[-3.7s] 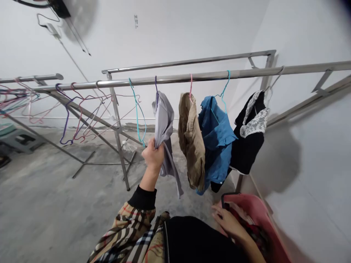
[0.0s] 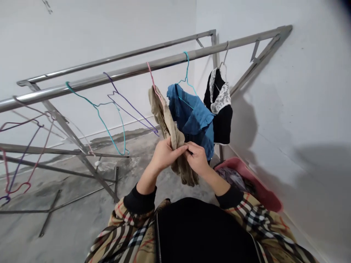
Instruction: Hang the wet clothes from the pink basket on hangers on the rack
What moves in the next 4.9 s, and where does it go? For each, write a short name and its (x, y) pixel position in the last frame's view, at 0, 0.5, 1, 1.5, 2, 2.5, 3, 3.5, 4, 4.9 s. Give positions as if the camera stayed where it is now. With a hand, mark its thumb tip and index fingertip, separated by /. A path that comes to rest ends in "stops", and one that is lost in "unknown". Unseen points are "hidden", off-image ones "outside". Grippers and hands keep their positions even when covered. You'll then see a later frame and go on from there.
khaki garment: (173, 135) (162, 128) (165, 132) (173, 137) (195, 174) (283, 174) (289, 164) (329, 144) (256, 169) (256, 169)
blue blouse: (193, 121) (193, 121) (193, 121) (193, 121) (193, 121) (193, 121) (197, 121) (197, 121) (196, 129) (190, 133)
pink hanger: (157, 94) (160, 102) (163, 115) (147, 119) (146, 112) (157, 109) (155, 111) stops
turquoise hanger: (187, 86) (187, 86) (187, 86) (187, 86) (187, 86) (187, 86) (187, 86) (188, 85) (189, 85) (185, 96)
left hand: (186, 147)/(182, 145) (174, 150)/(177, 152) (181, 157)/(183, 150) (133, 156)/(124, 148) (135, 152)/(127, 147) (169, 150)/(169, 146) (207, 129)/(194, 111) (211, 112)/(200, 107) (207, 118)/(200, 120) (190, 135)/(186, 123)
right hand: (182, 148)/(178, 149) (175, 151)/(171, 145) (179, 142)/(178, 143) (184, 133)/(182, 132) (200, 160)/(200, 162) (343, 158)/(336, 156) outside outside (231, 157)/(225, 149) (190, 129)/(187, 129)

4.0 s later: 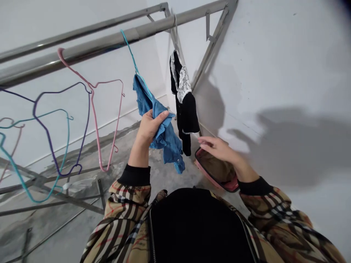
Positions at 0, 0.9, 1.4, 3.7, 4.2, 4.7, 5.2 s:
blue blouse: (160, 128) (154, 134) (159, 140) hidden (221, 153) stops
turquoise hanger: (139, 77) (141, 90) (138, 97) (142, 94) stops
grey wire hanger: (178, 47) (178, 47) (178, 47) (178, 45) (177, 45) (177, 53) (179, 62)
left hand: (169, 113)/(163, 116) (157, 135)/(150, 122) (150, 136)/(145, 128) (195, 91)/(177, 81) (189, 83)/(184, 79) (199, 94)/(194, 98) (191, 105)/(191, 107)
right hand: (202, 147)/(196, 140) (152, 129)/(151, 129) (164, 126)/(165, 132) unknown

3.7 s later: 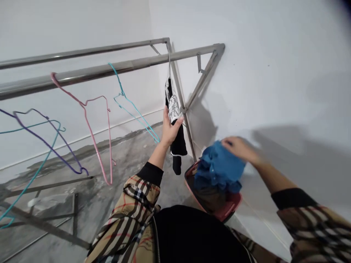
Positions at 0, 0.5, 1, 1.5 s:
grey wire hanger: (170, 77) (168, 75) (164, 84) (166, 92)
left hand: (182, 118)/(168, 106) (178, 110)/(174, 105) (184, 123)/(181, 124) (177, 131)/(178, 132)

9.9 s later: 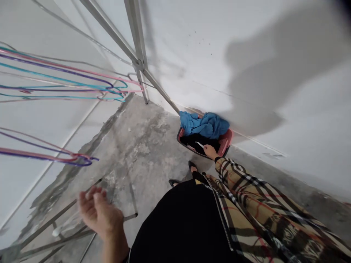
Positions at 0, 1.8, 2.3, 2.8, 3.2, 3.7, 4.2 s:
black top with white lace: (199, 142) (210, 134) (193, 128) (148, 177) outside outside outside
left hand: (101, 192)/(84, 191) (187, 163)/(181, 155) (184, 160)/(181, 162) (110, 213)/(123, 200) outside/(84, 252) outside outside
right hand: (202, 147)/(204, 145) (222, 126)/(216, 125) unknown

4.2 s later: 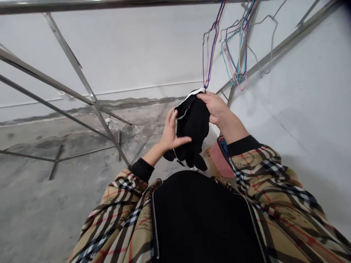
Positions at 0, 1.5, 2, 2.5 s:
black top with white lace: (191, 128) (178, 138) (182, 143) (189, 141)
left hand: (191, 143)/(178, 111) (168, 119)/(166, 118) (161, 136)/(166, 139) (181, 141)/(181, 134)
right hand: (194, 97)/(194, 97) (190, 129)/(187, 127) (194, 118)/(191, 124) unknown

